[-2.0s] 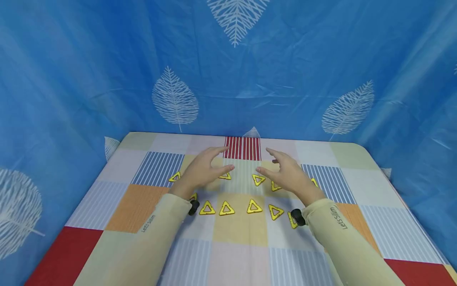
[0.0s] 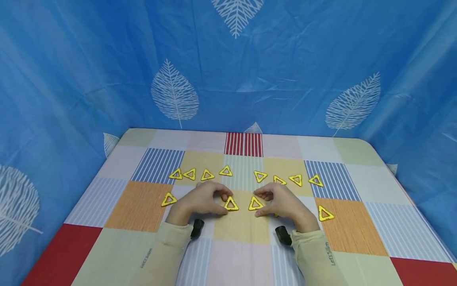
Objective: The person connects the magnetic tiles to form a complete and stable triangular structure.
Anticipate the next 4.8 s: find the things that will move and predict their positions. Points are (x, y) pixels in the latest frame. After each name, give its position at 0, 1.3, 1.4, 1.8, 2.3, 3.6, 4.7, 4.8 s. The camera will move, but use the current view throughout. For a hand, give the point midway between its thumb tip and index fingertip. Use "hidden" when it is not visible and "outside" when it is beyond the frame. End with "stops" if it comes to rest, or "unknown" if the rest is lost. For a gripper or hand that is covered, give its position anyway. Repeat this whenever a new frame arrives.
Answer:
yellow and red triangular magnetic tile: (231, 205) (239, 204) stops
yellow and red triangular magnetic tile: (256, 204) (255, 198) (255, 198) (252, 200) (247, 201) stops
left hand: (232, 205) (240, 203) (240, 203) (241, 202) (241, 204) (240, 204) (213, 202) (210, 206)
right hand: (256, 204) (258, 199) (258, 198) (254, 201) (248, 203) stops

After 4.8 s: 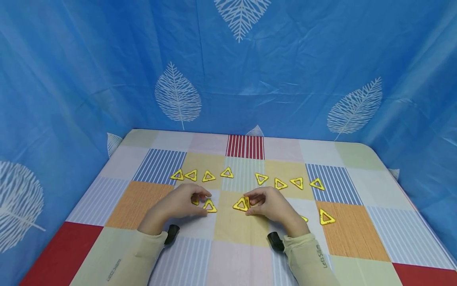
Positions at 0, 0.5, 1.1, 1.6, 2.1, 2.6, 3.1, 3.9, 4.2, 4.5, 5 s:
yellow and red triangular magnetic tile: (209, 207) (209, 208) (210, 205) (217, 195) (228, 194) (236, 197) (239, 199) stops
left hand: (211, 207) (211, 209) (211, 206) (221, 196) (232, 195) (239, 197) (241, 199) stops

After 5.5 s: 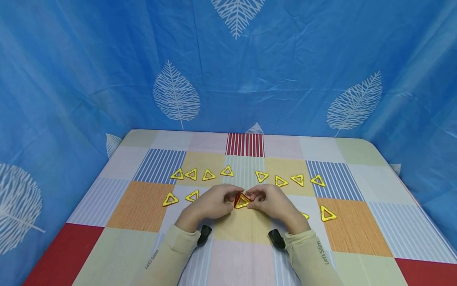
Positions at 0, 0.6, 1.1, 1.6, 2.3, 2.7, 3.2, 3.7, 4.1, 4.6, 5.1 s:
yellow and red triangular magnetic tile: (281, 182) (281, 182) (281, 182) (281, 182) (280, 182) (279, 183) (276, 184) (270, 185) (262, 195) (257, 200) (251, 201)
right hand: (248, 201) (250, 199) (263, 189) (284, 182) (287, 183) (286, 184) (282, 182) (275, 184) (267, 194) (261, 200) (257, 202)

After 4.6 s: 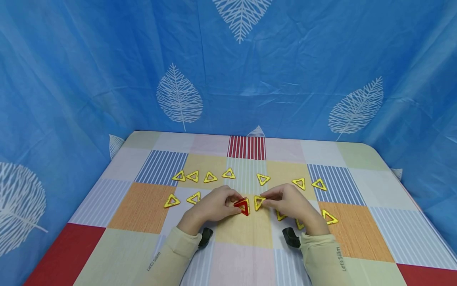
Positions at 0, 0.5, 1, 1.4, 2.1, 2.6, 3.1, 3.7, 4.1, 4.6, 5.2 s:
yellow and red triangular magnetic tile: (244, 207) (244, 207) (244, 207) (244, 207) (243, 206) (251, 203) (256, 199) stops
yellow and red triangular magnetic tile: (243, 201) (243, 201) (243, 201) (242, 201) (242, 201) (249, 198) (255, 195) stops
yellow and red triangular magnetic tile: (243, 206) (242, 206) (243, 206) (242, 207) (242, 205) (249, 202) (255, 199) stops
yellow and red triangular magnetic tile: (258, 202) (253, 203) (250, 204) (248, 203) (249, 204) (256, 201) (261, 197) stops
yellow and red triangular magnetic tile: (194, 199) (194, 199) (194, 199) (194, 199) (194, 199) (194, 199) (194, 199) (200, 200) (214, 201) (233, 206) (233, 207)
right hand: (263, 202) (259, 204) (252, 204) (249, 205) (244, 208) (251, 204) (258, 198) (260, 197) (260, 196) (259, 197) (280, 204)

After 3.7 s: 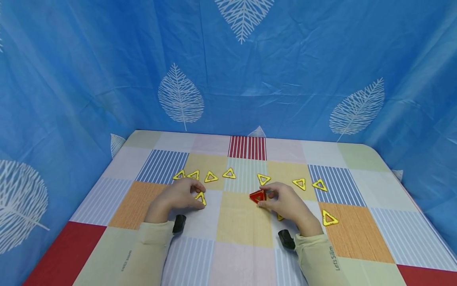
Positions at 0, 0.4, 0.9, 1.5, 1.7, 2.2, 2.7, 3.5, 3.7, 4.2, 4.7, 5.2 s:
yellow and red triangular magnetic tile: (201, 199) (214, 201) (234, 206) (233, 207) (233, 207) (235, 207) (235, 208) (238, 210) stops
yellow and red triangular magnetic tile: (280, 217) (280, 217) (280, 217) (280, 217) (280, 217) (282, 212) (280, 210) (261, 208) (257, 210) (251, 210) (248, 210) (247, 208)
left hand: (205, 201) (220, 204) (239, 207) (234, 206) (234, 207) (235, 207) (237, 207) (240, 211) stops
right hand: (260, 197) (260, 197) (260, 197) (281, 204) (285, 210) (285, 215) (285, 211) (267, 208) (262, 210) (255, 211) (252, 211) (250, 209)

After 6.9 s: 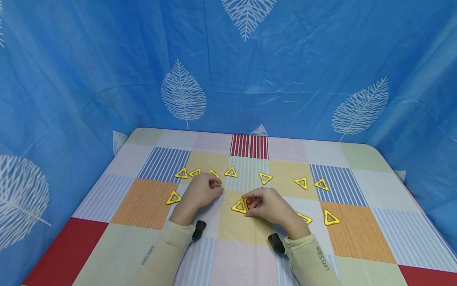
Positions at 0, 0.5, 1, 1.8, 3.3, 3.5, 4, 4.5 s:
yellow and red triangular magnetic tile: (214, 174) (214, 174) (211, 174) (215, 175) (235, 198) stops
left hand: (224, 188) (211, 176) (212, 175) (216, 175) (238, 198) stops

